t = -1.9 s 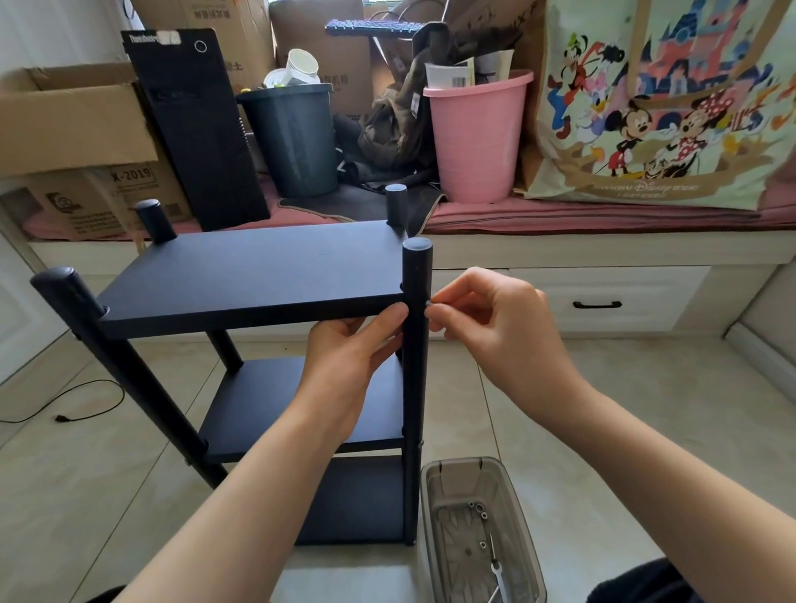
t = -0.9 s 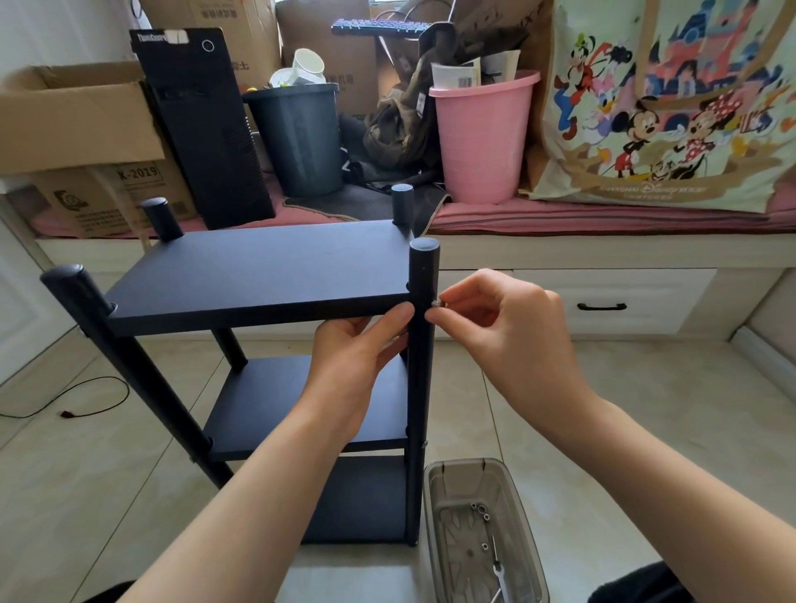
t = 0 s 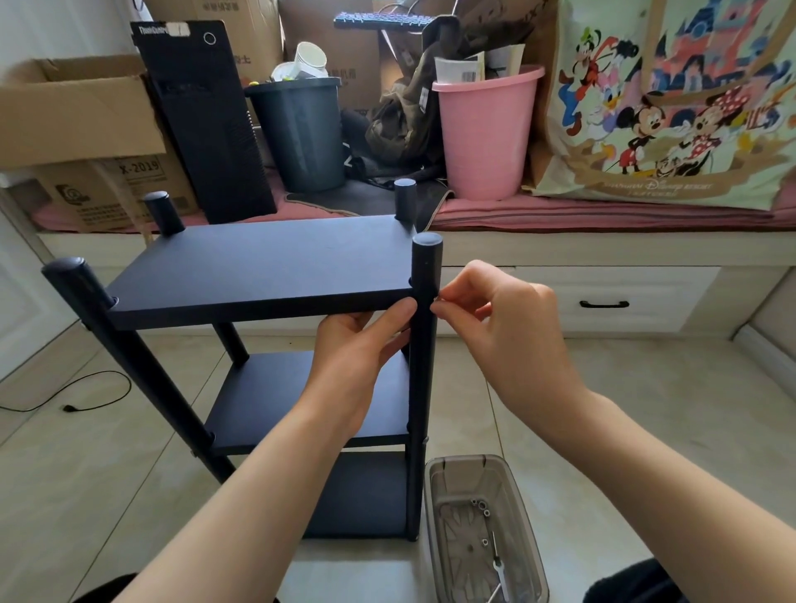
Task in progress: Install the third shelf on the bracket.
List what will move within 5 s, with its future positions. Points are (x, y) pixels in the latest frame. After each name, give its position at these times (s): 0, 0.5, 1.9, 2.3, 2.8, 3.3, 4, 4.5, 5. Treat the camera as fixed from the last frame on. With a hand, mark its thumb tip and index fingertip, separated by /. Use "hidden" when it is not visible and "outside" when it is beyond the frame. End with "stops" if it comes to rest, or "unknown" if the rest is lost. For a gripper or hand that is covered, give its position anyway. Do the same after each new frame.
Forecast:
black three-tier shelf rack: (287, 362) (288, 364) (301, 372) (304, 372) (303, 372) (310, 368) (340, 348) (356, 336) (351, 338)
silver bolt: (437, 300) hidden hidden (352, 313) (351, 312) (354, 311) (363, 305) stops
left hand: (408, 301)/(410, 284) (407, 304)/(412, 283) (367, 320)/(350, 255) (359, 310)/(348, 258) (361, 312)/(346, 256) (361, 310)/(341, 266) (370, 302)/(352, 263) (374, 297)/(362, 267) (371, 298)/(356, 271)
right hand: (434, 303)/(445, 306) (427, 304)/(426, 252) (341, 314)/(337, 274) (352, 279)/(342, 263) (386, 251)/(364, 249) (434, 297)/(418, 304) (488, 538)/(489, 545) (488, 525)/(483, 536) (483, 521)/(482, 535)

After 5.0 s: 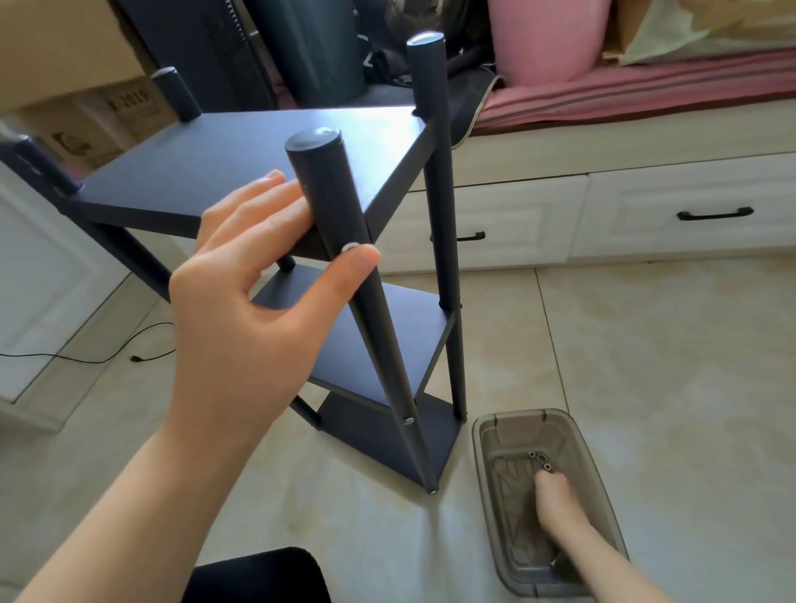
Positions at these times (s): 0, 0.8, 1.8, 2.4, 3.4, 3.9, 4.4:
black three-tier shelf rack: (333, 302) (307, 328) (80, 359) (135, 426) (262, 415) (245, 413) (251, 420)
silver bolt: (351, 249) (365, 245) hidden hidden (137, 519) (135, 520) (138, 551)
small silver nut: hidden hidden hidden hidden hidden (186, 446) (190, 483)
left hand: (355, 238)/(335, 195) (374, 246)/(341, 179) outside outside (138, 526)/(151, 518) (137, 525)/(109, 473) (142, 552)/(159, 482)
right hand: (542, 479)/(540, 491) (463, 359)/(452, 363) (272, 298)/(264, 308) (188, 326)/(186, 329) (273, 337)/(278, 341) (186, 449)/(185, 449) (189, 488)/(189, 488)

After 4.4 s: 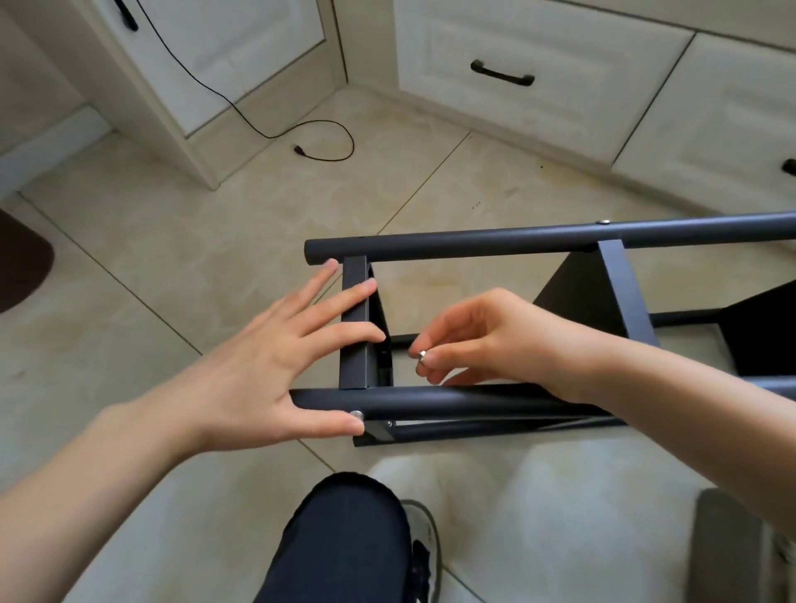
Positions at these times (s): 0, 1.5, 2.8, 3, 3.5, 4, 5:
left hand: (365, 423)/(390, 335) (366, 425)/(385, 351) stops
right hand: (421, 363)/(415, 359) (363, 384)/(368, 398) stops

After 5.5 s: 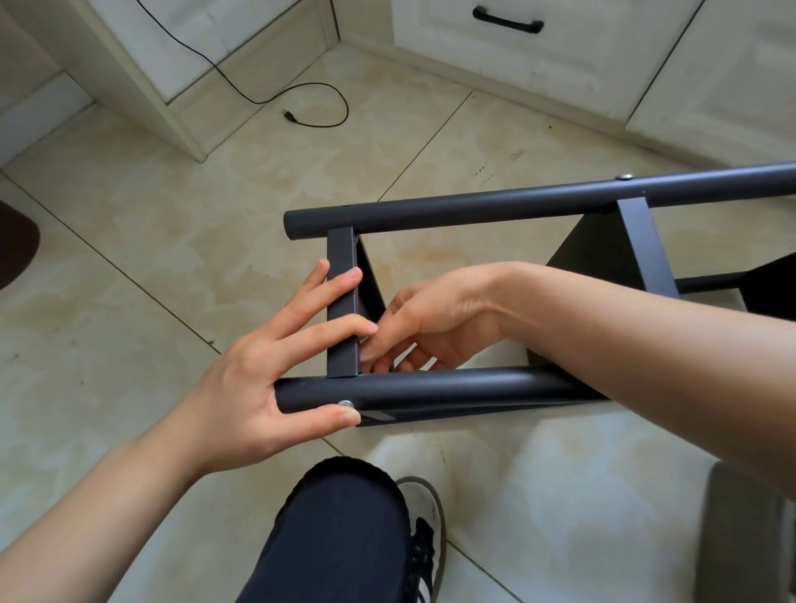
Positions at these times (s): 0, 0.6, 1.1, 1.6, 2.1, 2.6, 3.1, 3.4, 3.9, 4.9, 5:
black three-tier shelf rack: (582, 287) (582, 288) (582, 287) (583, 288) (582, 287) (582, 288) (582, 289) (582, 289) (582, 288) (644, 329) (640, 324)
left hand: (358, 407)/(377, 327) (358, 409)/(377, 327) (359, 408)/(378, 326) (359, 407)/(379, 327) (358, 407)/(378, 327) (358, 407)/(377, 326) (359, 407)/(379, 326) (359, 409)/(379, 328) (360, 409)/(380, 322) (354, 352)/(359, 315) (353, 334)/(363, 305)
right hand: (356, 363)/(361, 378) (356, 364)/(357, 376) (357, 366)/(360, 378) (358, 363)/(360, 374) (356, 364)/(359, 377) (358, 368)/(358, 379) (356, 364)/(361, 379) (358, 364)/(355, 373) (356, 361)/(352, 376) (554, 366)/(515, 329) (593, 354)/(533, 311)

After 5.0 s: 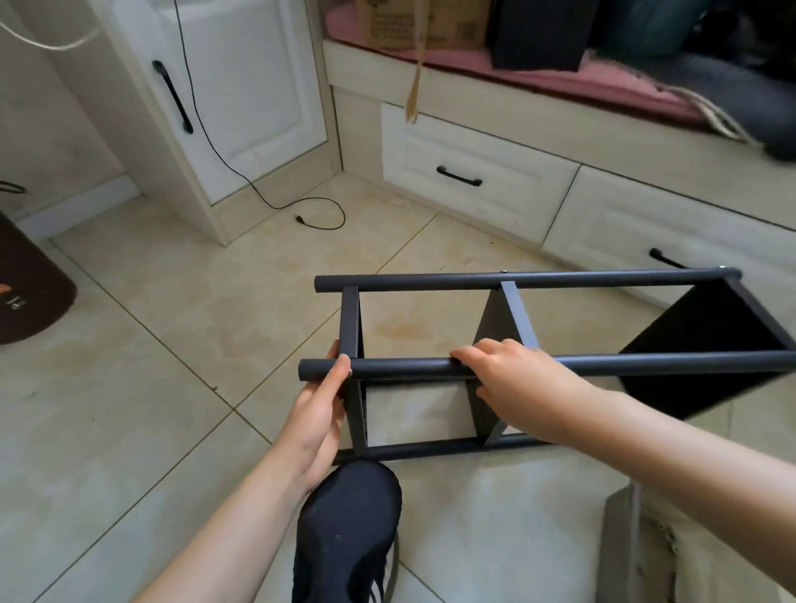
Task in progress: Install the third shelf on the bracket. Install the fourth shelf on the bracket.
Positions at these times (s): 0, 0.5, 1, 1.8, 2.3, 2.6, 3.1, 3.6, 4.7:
black three-tier shelf rack: (507, 361) (547, 324) (572, 257) (561, 268) outside (671, 333) (673, 301) (690, 294) (728, 303)
left hand: (347, 359)/(352, 347) (408, 259)/(402, 266) outside/(524, 27) outside outside outside outside (590, 124)/outside outside
right hand: (485, 378)/(453, 353) (553, 316)/(514, 285) (644, 195)/(625, 149) (604, 331)/(618, 301) (715, 388)/(726, 372) outside (786, 292)/(793, 270) (758, 303)/(772, 296) outside

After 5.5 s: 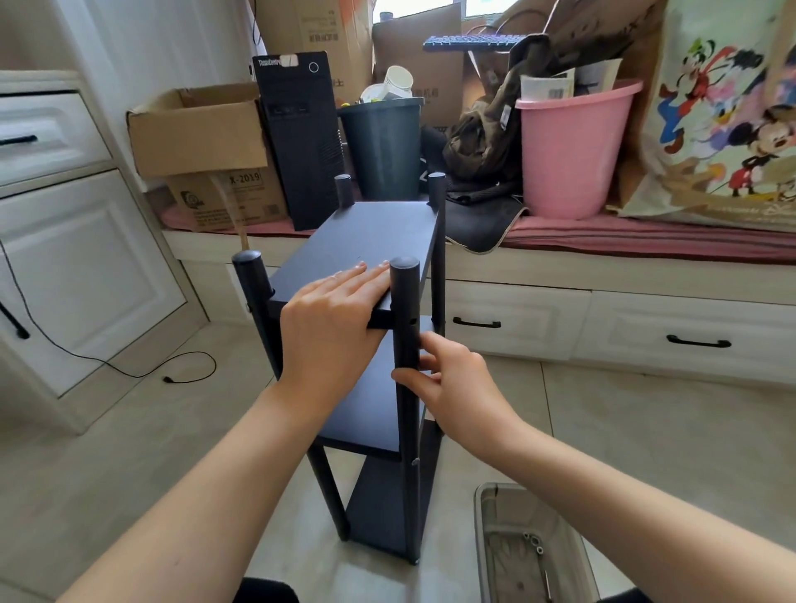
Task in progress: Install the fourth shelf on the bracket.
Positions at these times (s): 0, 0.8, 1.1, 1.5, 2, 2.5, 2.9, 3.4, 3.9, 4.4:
black three-tier shelf rack: (367, 373) (370, 371) (370, 370) (387, 364) (383, 357) (383, 354) (386, 349) (373, 355) (361, 373) (367, 375)
silver bolt: hidden hidden outside outside hidden hidden hidden hidden (446, 419) (427, 326)
left hand: (385, 295)/(380, 271) (419, 326)/(393, 285) (420, 322)/(398, 286) (422, 326)/(396, 291) (422, 319)/(399, 297) (421, 321)/(400, 302) (420, 320)/(399, 297) (425, 322)/(401, 296) (375, 300)/(364, 293) (390, 303)/(369, 336)
right hand: (394, 368)/(392, 349) (410, 396)/(411, 374) (469, 444)/(468, 431) (515, 538)/(522, 543) outside outside/(524, 596) (515, 593)/(504, 585) (500, 521)/(491, 522) (466, 419)/(461, 418) (453, 352)/(458, 339)

